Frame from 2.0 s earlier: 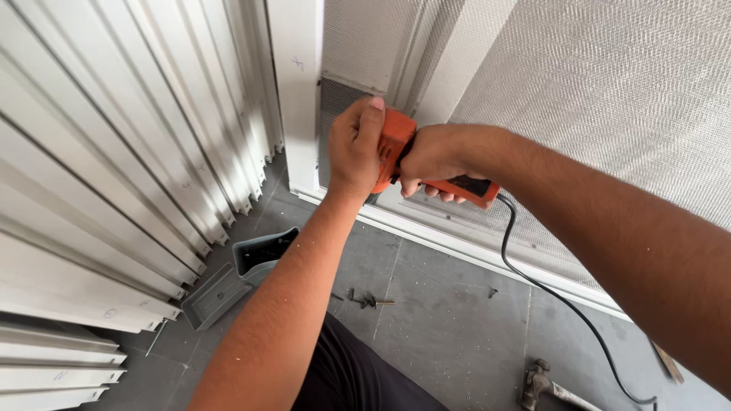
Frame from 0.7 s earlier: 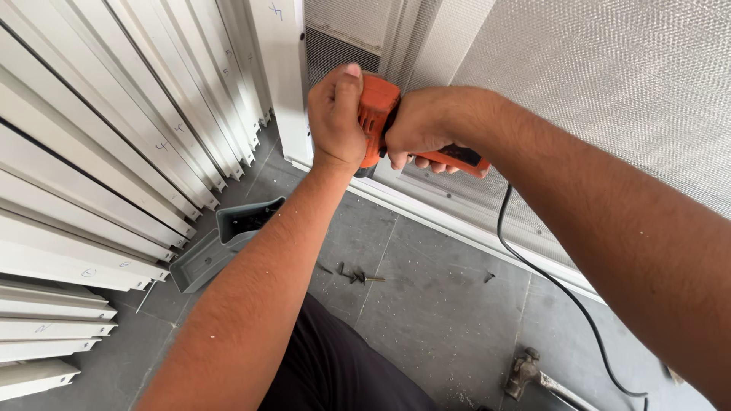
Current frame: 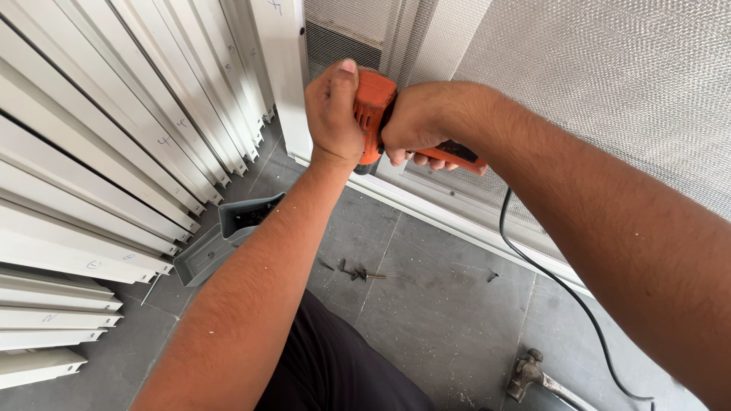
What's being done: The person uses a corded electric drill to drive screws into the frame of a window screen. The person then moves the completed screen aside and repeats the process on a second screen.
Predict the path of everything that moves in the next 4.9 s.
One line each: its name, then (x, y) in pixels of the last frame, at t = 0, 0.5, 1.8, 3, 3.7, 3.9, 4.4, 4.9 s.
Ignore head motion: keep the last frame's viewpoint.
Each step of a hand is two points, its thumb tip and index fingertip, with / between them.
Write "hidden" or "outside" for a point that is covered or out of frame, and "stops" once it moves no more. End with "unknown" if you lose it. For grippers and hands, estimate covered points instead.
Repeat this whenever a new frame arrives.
orange corded electric drill: (375, 112) (369, 117) (548, 306) (538, 309) (551, 314) (548, 313) (600, 306) (612, 259)
small black screw: hidden hidden hidden (416, 246) (444, 245) (441, 247) (491, 240) (495, 230)
left hand: (346, 65)/(374, 86) (342, 74)/(371, 92) (368, 256)/(369, 247) (405, 227)/(408, 223) (423, 232)/(429, 227) (423, 237)/(428, 233) (472, 229)/(479, 236) (486, 240)/(491, 235)
right hand: (400, 162)/(417, 165) (397, 166)/(411, 167) (530, 336)/(524, 330) (516, 339)/(507, 330) (530, 348)/(519, 332) (529, 348)/(518, 333) (583, 344)/(594, 327) (598, 300)/(614, 301)

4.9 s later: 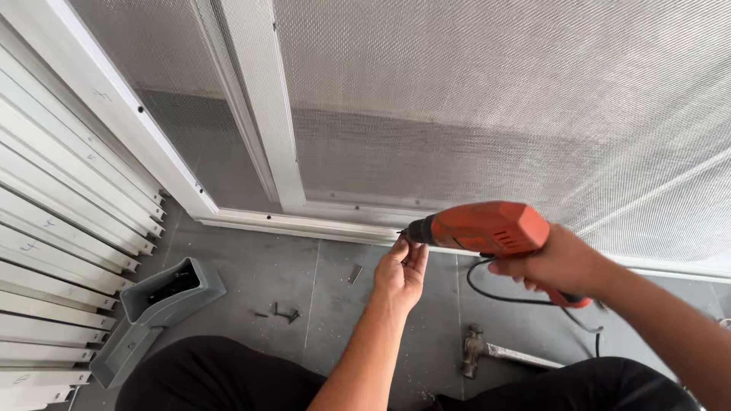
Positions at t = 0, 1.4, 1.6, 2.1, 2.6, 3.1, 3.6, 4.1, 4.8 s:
orange corded electric drill: (489, 229) (435, 180) (435, 181) (432, 181) (515, 264) (505, 288) (531, 285) (668, 299) (711, 343)
small black screw: (400, 233) hidden hidden hidden (392, 218) stops
small black screw: hidden hidden hidden hidden hidden hidden (338, 261) (504, 237) (584, 247)
left hand: (404, 242)/(407, 236) (422, 148)/(432, 163) (421, 149)/(432, 165) (417, 150)/(429, 164) (307, 257)/(297, 252) (287, 309)/(290, 293) (351, 266)/(347, 264) (485, 225)/(496, 228) (576, 241)/(587, 246)
right hand: (487, 269)/(504, 265) (449, 221)/(464, 220) (451, 220)/(470, 219) (448, 221)/(462, 218) (520, 307)/(507, 280) (501, 329)/(504, 321) (526, 327)/(514, 312) (662, 342)/(645, 299) outside

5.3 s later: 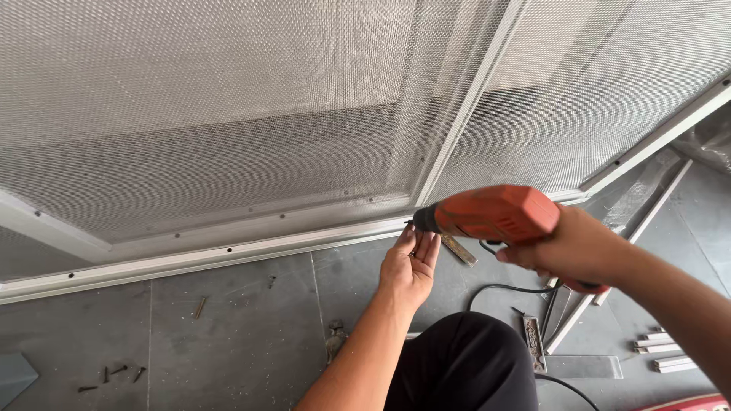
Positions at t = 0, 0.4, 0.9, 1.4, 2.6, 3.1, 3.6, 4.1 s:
orange corded electric drill: (495, 217) (479, 200) (463, 178) (460, 171) (454, 163) (451, 159) (447, 158) (444, 156)
left hand: (408, 233)/(417, 223) (407, 230)/(413, 217) (399, 229)/(404, 225) (479, 112)/(460, 138) (456, 116)/(449, 137) (449, 113)/(445, 134) (444, 115)/(440, 134) (440, 114)/(440, 132)
right hand: (500, 255)/(516, 247) (481, 241)/(505, 237) (469, 222)/(483, 219) (460, 210)/(480, 208) (461, 204)/(475, 198) (458, 205)/(465, 195) (456, 203)/(463, 192) (454, 200)/(462, 190)

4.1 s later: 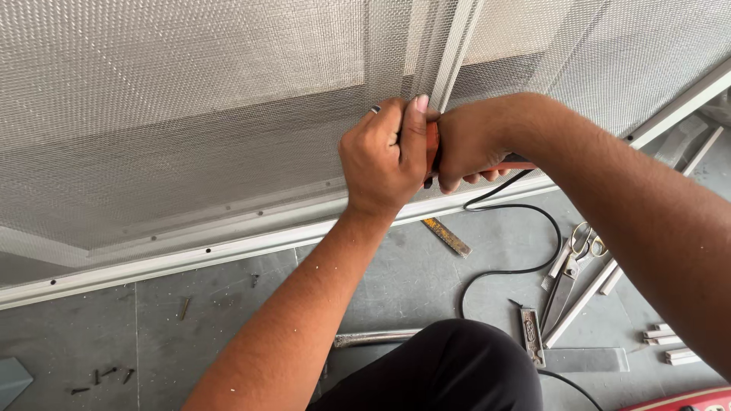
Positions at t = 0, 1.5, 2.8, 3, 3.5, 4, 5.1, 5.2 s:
orange corded electric drill: (433, 146) (431, 150) (424, 154) (423, 154) (422, 151) (419, 153) (411, 152) (408, 154)
left hand: (422, 100)/(425, 120) (420, 103)/(420, 123) (413, 111)/(418, 123) (410, 113)/(418, 123) (407, 112)/(415, 122) (403, 117)/(411, 129) (386, 126)/(401, 137) (385, 124)/(398, 137)
right hand: (447, 193)/(456, 181) (451, 192)/(442, 185) (454, 188)/(439, 187) (451, 187)/(439, 185) (452, 181)/(429, 183) (451, 186)/(443, 183) (455, 181)/(452, 179) (447, 188)/(450, 184)

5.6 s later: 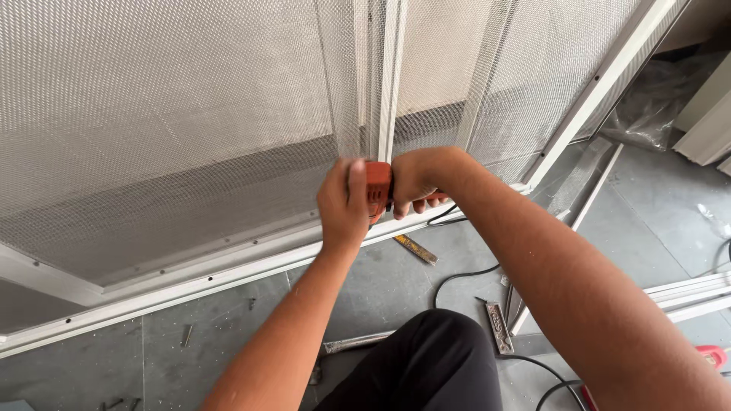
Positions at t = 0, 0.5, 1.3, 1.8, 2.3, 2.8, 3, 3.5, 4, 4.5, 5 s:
left hand: (355, 165)/(363, 168) (356, 255)/(354, 233) (351, 257)/(356, 243) (351, 255)/(357, 244) (349, 258)/(356, 243) (348, 258)/(356, 242) (348, 259)/(356, 242) (350, 250)/(354, 236) (352, 248)/(355, 236) (350, 246)/(354, 238) (363, 145)/(367, 151)
right hand: (401, 219)/(406, 208) (398, 222)/(402, 209) (406, 214)/(406, 204) (409, 211)/(410, 204) (409, 210)/(410, 203) (407, 211)/(405, 200) (401, 215)/(400, 198) (407, 201)/(404, 198) (408, 201)/(409, 198) (409, 203)/(403, 198) (409, 196)/(411, 196)

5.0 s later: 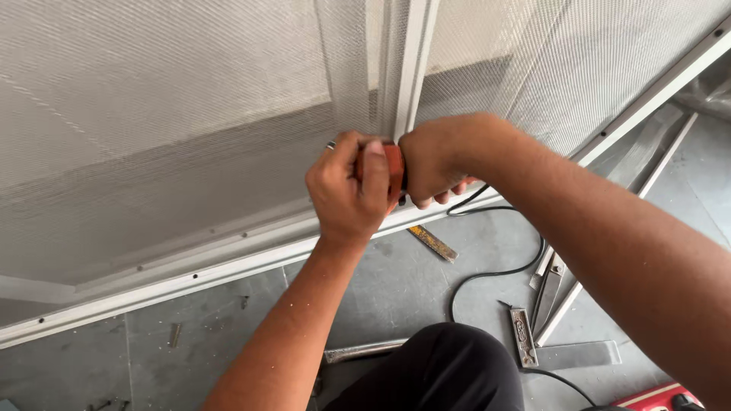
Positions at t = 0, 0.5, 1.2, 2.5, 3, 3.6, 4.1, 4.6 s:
orange corded electric drill: (389, 174) (385, 173) (382, 167) (394, 188) (472, 383) outside outside outside
left hand: (375, 140)/(381, 146) (372, 139)/(385, 144) (374, 131)/(388, 134) (366, 160)/(384, 159) (345, 295)/(354, 287) (346, 324)/(341, 304) (356, 263)/(361, 235) (366, 258)/(365, 232)
right hand: (431, 202)/(434, 200) (435, 189)/(432, 193) (444, 179)/(442, 181) (419, 224)/(417, 215) (511, 408)/(504, 367) outside (404, 251)/(389, 230) (408, 246)/(386, 229)

